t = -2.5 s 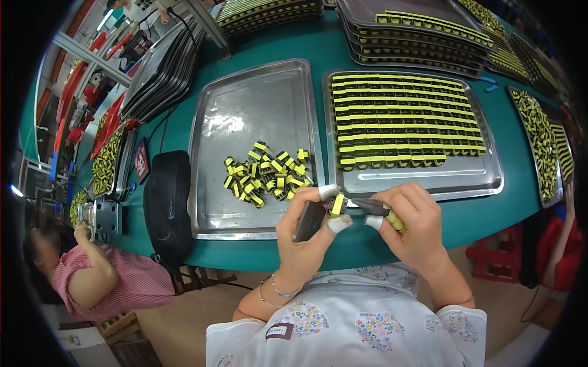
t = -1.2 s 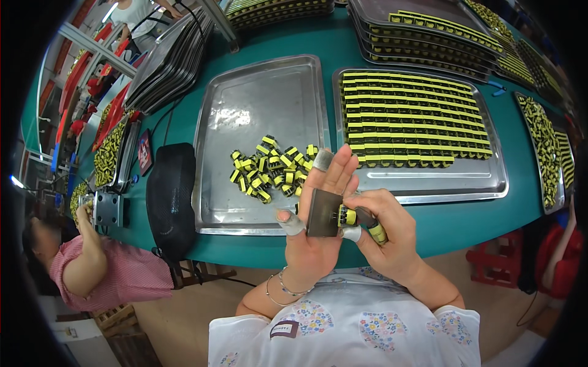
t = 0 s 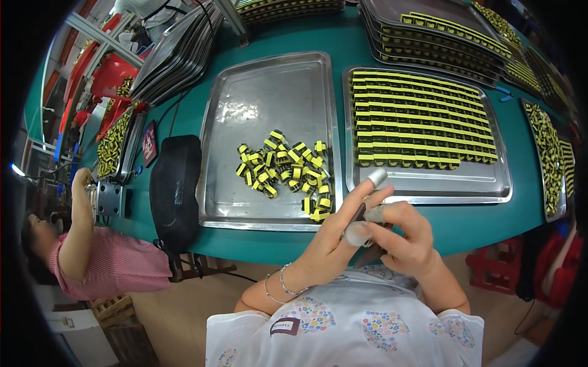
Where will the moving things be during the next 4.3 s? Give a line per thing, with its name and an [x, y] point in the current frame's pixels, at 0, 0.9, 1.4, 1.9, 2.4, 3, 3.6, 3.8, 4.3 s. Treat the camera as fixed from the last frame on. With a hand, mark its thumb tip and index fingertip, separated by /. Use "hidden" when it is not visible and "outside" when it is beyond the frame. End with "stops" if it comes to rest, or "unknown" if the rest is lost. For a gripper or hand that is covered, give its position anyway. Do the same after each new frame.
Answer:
pliers with yellow taped handles: [373, 254] [479, 166] [470, 162] [404, 222] [396, 220] [395, 213] stops
small dark metal plate: [356, 218] [290, 219] [259, 205] [315, 203] [317, 207] [325, 208] [327, 214] stops
small yellow and black transformer: [370, 234] [471, 166] [463, 164] stops
small yellow and black transformer: hidden hidden [284, 187] [347, 194] [347, 198] [358, 206] [360, 208] [358, 209] [355, 204]
left hand: [363, 225]/[371, 178] [291, 218]/[304, 199] [288, 197]/[278, 174] [350, 207]/[346, 175] [353, 215]/[351, 183] [355, 213]/[359, 189] [366, 224]/[356, 193] [366, 224]/[353, 198] [364, 218]/[350, 193]
right hand: [370, 237]/[362, 227] [481, 177]/[482, 159] [472, 171]/[475, 158] [394, 235]/[396, 221] [383, 233]/[393, 211] [399, 222]/[396, 199] [390, 230]/[399, 202] [390, 225]/[399, 204] [389, 223]/[399, 206]

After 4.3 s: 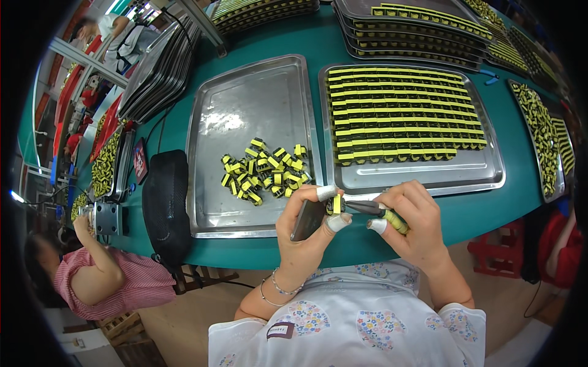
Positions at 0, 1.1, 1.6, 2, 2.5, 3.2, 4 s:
pliers with yellow taped handles: [382, 212] [384, 197] [363, 220] [359, 226] [361, 222] [361, 227] [358, 238]
small dark metal plate: [308, 220] [306, 211] [315, 213] [320, 216] [321, 213] [326, 217] [331, 216]
small yellow and black transformer: [336, 205] [363, 210] [338, 214] [337, 219] [337, 217] [340, 221] [340, 225]
left hand: [347, 218]/[330, 195] [328, 204]/[333, 188] [249, 211]/[321, 151] [252, 221]/[315, 149] [253, 220]/[308, 149] [279, 226]/[316, 152] [292, 217]/[339, 161]
right hand: [374, 221]/[383, 203] [365, 222]/[355, 200] [351, 227]/[340, 201] [351, 233]/[340, 205] [351, 230]/[344, 208] [353, 232]/[345, 214] [356, 240]/[345, 219]

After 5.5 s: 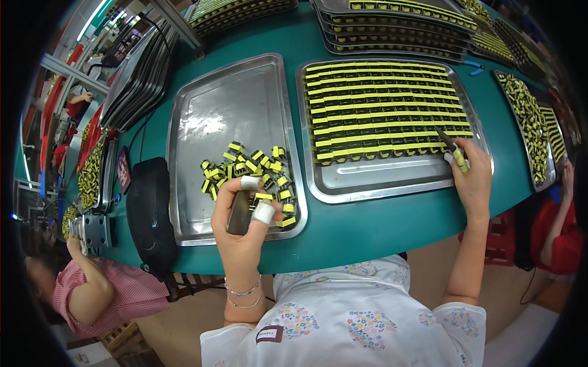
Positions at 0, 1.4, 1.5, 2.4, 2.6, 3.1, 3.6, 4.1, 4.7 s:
pliers with yellow taped handles: [454, 151] [365, 213] [364, 211] [363, 206] [362, 207] [366, 207] [363, 194] [364, 210] [350, 235]
small dark metal plate: [240, 214] [291, 225] [290, 224] [290, 224] [290, 227] [287, 225] [295, 218] [287, 213] [297, 220]
small yellow and black transformer: [263, 199] [321, 202] [320, 202] [320, 202] [319, 206] [318, 203] [336, 210] [322, 211] [321, 221]
left hand: [269, 205]/[255, 181] [322, 219]/[308, 191] [323, 218]/[310, 190] [323, 217]/[312, 189] [324, 222]/[310, 192] [321, 218]/[310, 190] [316, 209]/[320, 188] [228, 204]/[295, 150] [236, 228]/[286, 152]
right hand: [458, 159]/[459, 142] [364, 223]/[370, 207] [362, 221]/[369, 204] [353, 218]/[365, 199] [352, 217]/[366, 200] [354, 215]/[365, 202] [343, 216]/[327, 199] [326, 227]/[324, 200] [334, 236]/[320, 211]

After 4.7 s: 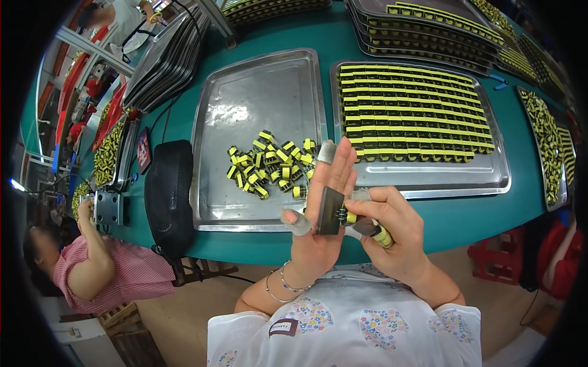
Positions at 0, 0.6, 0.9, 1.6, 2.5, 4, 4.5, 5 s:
pliers with yellow taped handles: [376, 232] [378, 228] [371, 264] [489, 191] [494, 167] [383, 214] [382, 209] [396, 202]
small dark metal plate: [330, 211] [336, 214] [347, 220] [291, 212] [263, 206] [312, 216] [311, 215] [312, 209]
small yellow and black transformer: [348, 217] [349, 217] [362, 229] [475, 169] [481, 156] stops
small yellow and black transformer: hidden hidden hidden hidden [277, 191] [342, 203] [341, 203] [347, 202]
left hand: [268, 214]/[323, 143] [292, 223]/[344, 148] [319, 216]/[365, 170] [287, 205]/[301, 186] [282, 199]/[275, 178] [352, 218]/[332, 194] [351, 216]/[331, 194] [346, 209]/[336, 183]
right hand: [359, 233]/[351, 206] [361, 233]/[354, 212] [361, 247]/[347, 233] [478, 182]/[485, 165] [489, 170]/[492, 157] [383, 222]/[388, 207] [377, 219]/[386, 202] [376, 216]/[384, 198]

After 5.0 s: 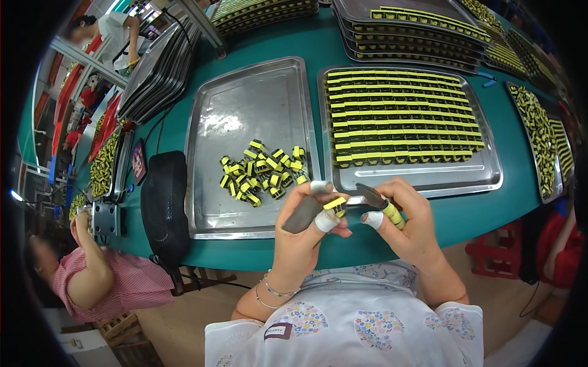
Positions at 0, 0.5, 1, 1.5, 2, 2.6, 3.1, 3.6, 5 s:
pliers with yellow taped handles: [384, 205] [381, 197] [364, 223] [361, 228] [346, 252] [455, 207] [490, 159] [478, 156] [374, 211]
small dark metal plate: [301, 215] [300, 213] [309, 216] [319, 221] [325, 220] [277, 219] [281, 214] [288, 216] [304, 213]
small yellow and black transformer: [335, 206] [360, 211] [333, 218] [330, 225] [339, 226] [435, 187] [481, 154] [474, 154] [474, 155]
left hand: [334, 213]/[324, 189] [293, 199]/[312, 181] [257, 214]/[315, 159] [267, 233]/[314, 161] [294, 202]/[338, 167] [289, 215]/[284, 190] [285, 213]/[285, 188] [295, 218]/[292, 194] [327, 215]/[332, 193]
right hand: [365, 218]/[372, 201] [364, 218]/[355, 199] [340, 228]/[335, 207] [345, 234]/[337, 215] [346, 243]/[332, 228] [440, 199]/[446, 181] [489, 166]/[491, 148] [480, 165]/[481, 145] [375, 220]/[373, 201]

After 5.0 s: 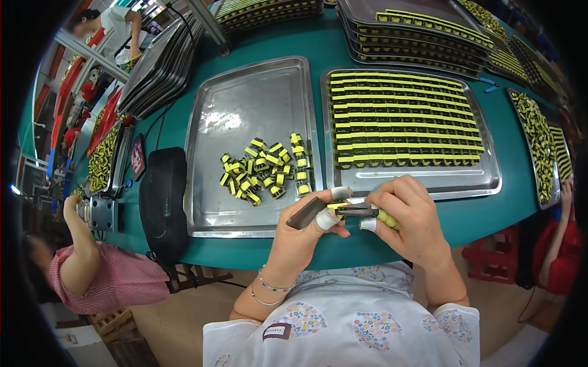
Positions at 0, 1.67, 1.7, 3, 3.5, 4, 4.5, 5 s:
pliers with yellow taped handles: [375, 213] [379, 212] [379, 214] [386, 213] [369, 226] [366, 231] [368, 231] [371, 234]
small dark metal plate: [305, 213] [305, 222] [305, 223] [301, 211] [318, 217] [324, 220] [328, 221] [336, 233]
small yellow and black transformer: [336, 209] [333, 210] [333, 210] [356, 218] [340, 217] [341, 222] [338, 225] [344, 229]
left hand: [329, 215]/[334, 193] [344, 223]/[330, 199] [343, 223]/[329, 199] [254, 203]/[305, 169] [268, 217]/[320, 157] [285, 222]/[321, 159] [309, 231]/[327, 162] [319, 257]/[333, 166]
right hand: [376, 221]/[374, 203] [373, 221]/[379, 207] [373, 221]/[379, 206] [354, 232]/[353, 207] [350, 226]/[342, 204] [357, 233]/[340, 209] [357, 230]/[344, 214] [357, 238]/[347, 220]

